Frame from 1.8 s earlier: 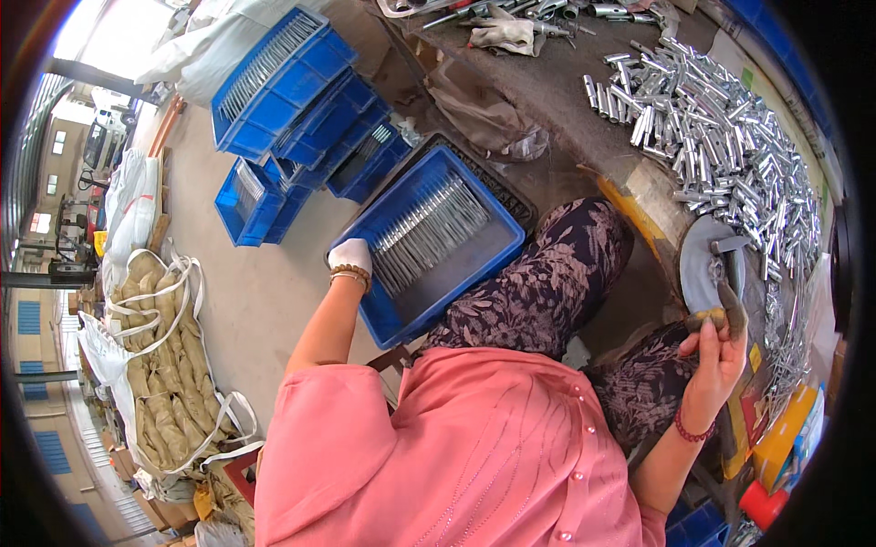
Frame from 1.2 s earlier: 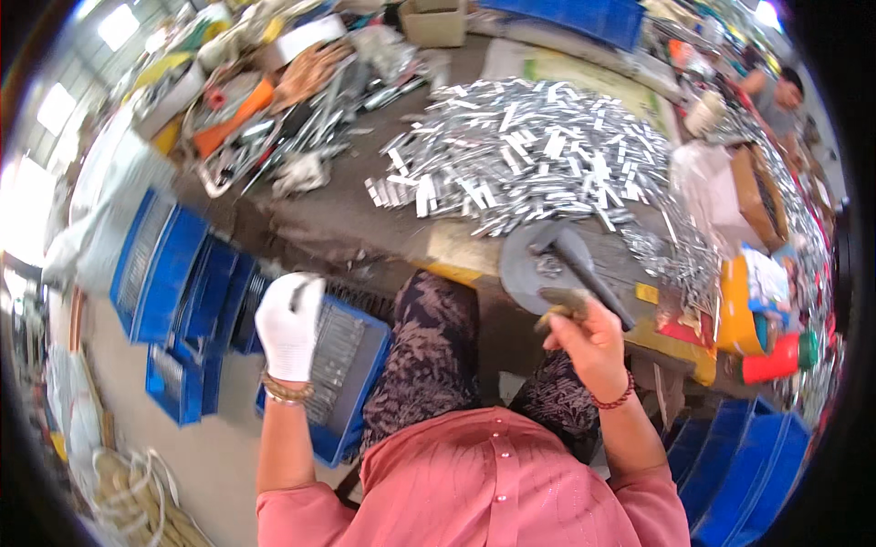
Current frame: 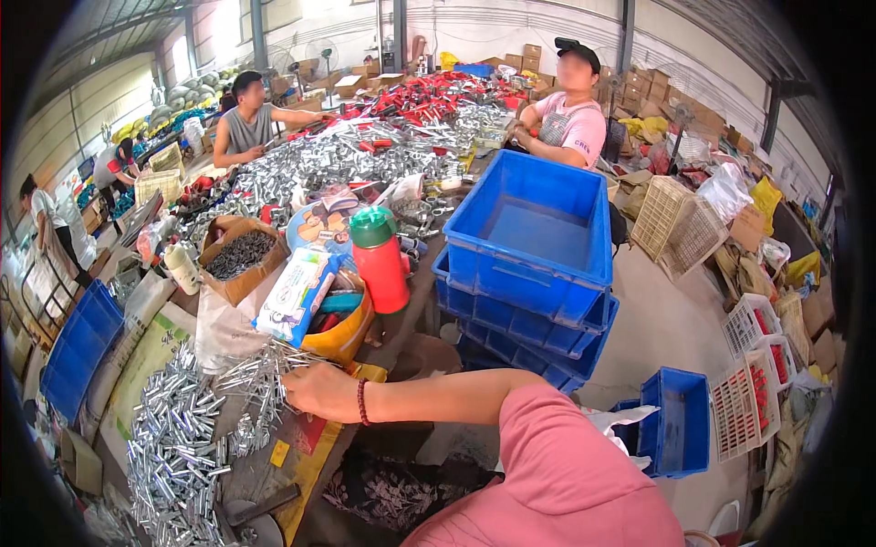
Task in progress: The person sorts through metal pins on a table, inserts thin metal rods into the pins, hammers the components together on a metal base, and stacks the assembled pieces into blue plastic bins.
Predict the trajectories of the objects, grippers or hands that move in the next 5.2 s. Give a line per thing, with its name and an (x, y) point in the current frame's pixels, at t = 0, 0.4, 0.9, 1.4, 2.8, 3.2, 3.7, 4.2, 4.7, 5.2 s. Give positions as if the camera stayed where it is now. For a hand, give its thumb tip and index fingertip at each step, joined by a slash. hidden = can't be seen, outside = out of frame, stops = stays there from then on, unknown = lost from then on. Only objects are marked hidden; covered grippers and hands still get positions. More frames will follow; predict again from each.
dark-handled hammer: (260, 510) (260, 510) (260, 510) (260, 510) (260, 510) (260, 510) (260, 510) (260, 510) (251, 510) (261, 530)
left hand: outside/(231, 546) outside/(235, 546) outside outside stops
right hand: (306, 405)/(306, 400) (284, 414)/(285, 404) (275, 496)/(275, 488) (279, 523)/(281, 523) (273, 516)/(270, 511) (267, 466)/(266, 455) (269, 540)/(263, 529) (270, 546)/(263, 541) (274, 502)/(253, 499) (299, 519)/(277, 526)

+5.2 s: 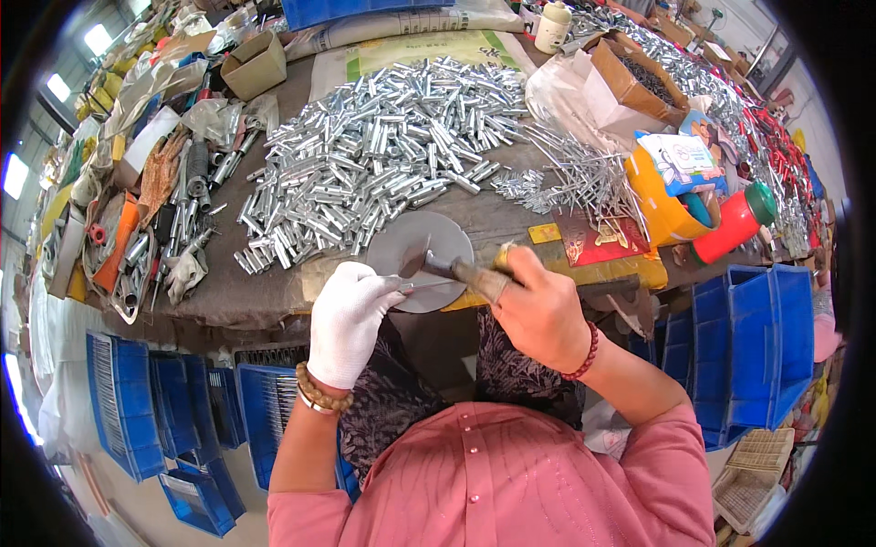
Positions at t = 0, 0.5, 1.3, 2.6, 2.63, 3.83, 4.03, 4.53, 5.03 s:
dark-handled hammer: (458, 271) (463, 239) stops
silver cylindrical metal pin: (401, 287) (394, 287) (382, 288) (332, 319) (321, 322) hidden hidden hidden hidden
thin metal rod: (434, 284) (423, 297) (407, 316) hidden hidden hidden hidden hidden hidden
left hand: (393, 299)/(396, 286) (383, 300)/(381, 289) (370, 307)/(368, 291) (373, 326)/(360, 291) (363, 334)/(352, 299) (366, 314)/(358, 287) (371, 319)/(363, 288) (373, 339)/(364, 300) (372, 312)/(361, 281)
right hand: (494, 298)/(470, 281) (457, 310)/(464, 303) (429, 336)/(426, 317) (421, 342)/(421, 323) (418, 332)/(421, 313) (456, 263)/(475, 222) (451, 258)/(468, 224) (448, 260)/(465, 223) (452, 256)/(473, 210)

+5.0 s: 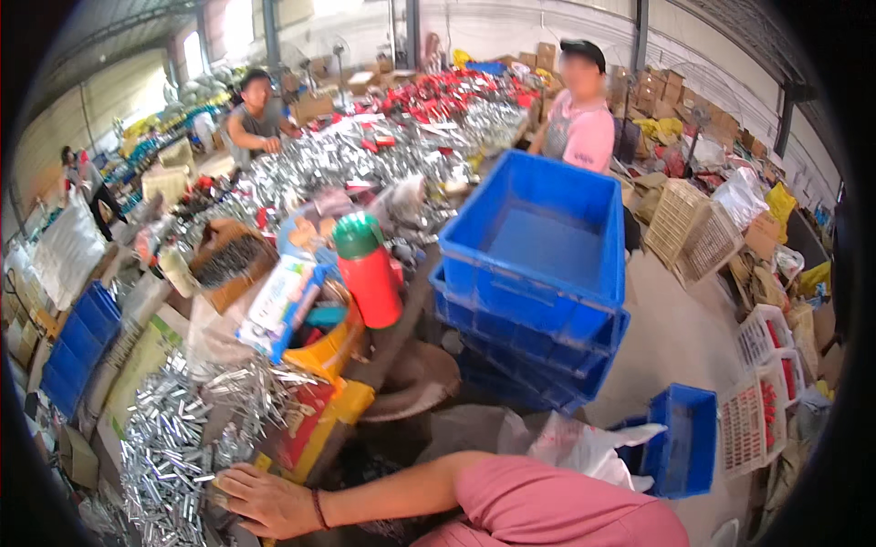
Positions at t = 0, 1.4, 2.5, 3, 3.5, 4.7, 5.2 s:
left hand: outside outside (234, 437)/(231, 431) unknown
right hand: (247, 526)/(221, 498) (272, 517)/(265, 502) (249, 507)/(243, 497) (262, 475)/(259, 459) (259, 456)/(255, 438) (257, 458)/(252, 441) (253, 461)/(245, 447)

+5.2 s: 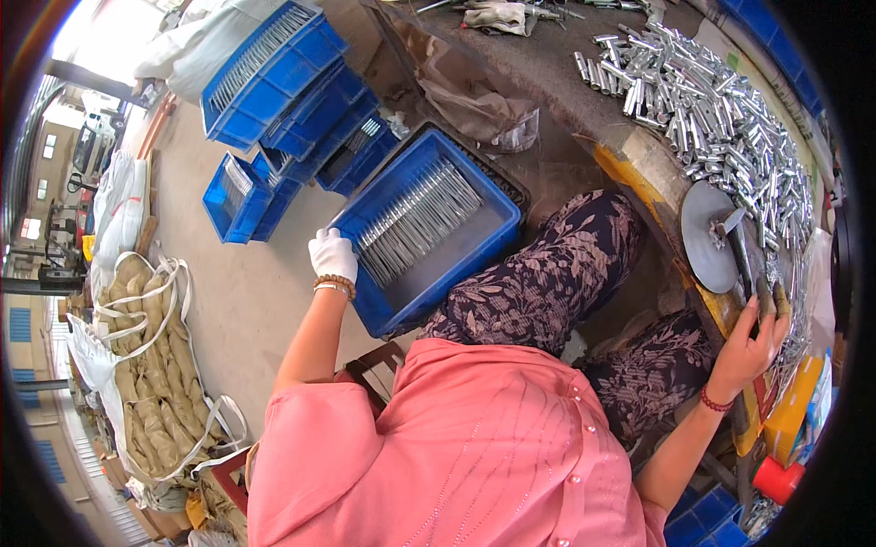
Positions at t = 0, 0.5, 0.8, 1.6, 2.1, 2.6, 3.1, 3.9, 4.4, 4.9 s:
silver cylindrical metal pin: hidden hidden hidden hidden hidden hidden (662, 221) (687, 246) stops
thin metal rod: hidden hidden hidden hidden hidden hidden hidden (709, 280) (698, 264) (696, 264)
left hand: (346, 250)/(345, 253) (382, 189)/(378, 184) (640, 163)/(644, 139) (645, 156)/(649, 125) (639, 152)/(628, 128) (636, 157)/(636, 133) (662, 222)/(662, 212) (678, 247)/(684, 237) (673, 244)/(684, 235) (668, 246)/(677, 235)
right hand: (756, 298)/(767, 294) (739, 299)/(748, 297) (733, 301)/(736, 302) (732, 283)/(742, 285) (746, 287)/(749, 276) (734, 289)/(733, 284) (753, 350)/(764, 348) (712, 297)/(719, 294) (704, 281)/(713, 277) (708, 278)/(710, 277)

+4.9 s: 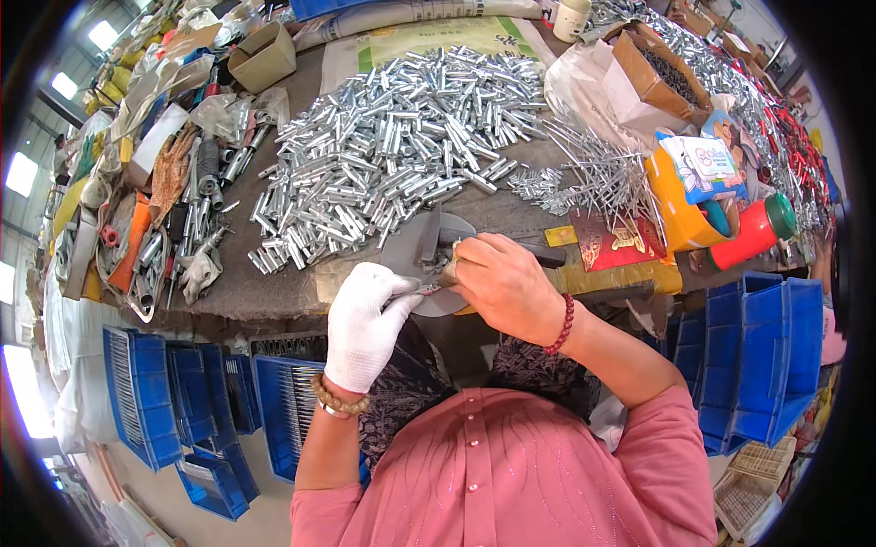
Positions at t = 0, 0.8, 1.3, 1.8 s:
thin metal rod: (445, 286) (464, 281) (466, 278) (446, 286)
right hand: (463, 283)/(463, 280) (548, 216)/(555, 210) (525, 213)/(535, 207) (449, 292)/(453, 269)

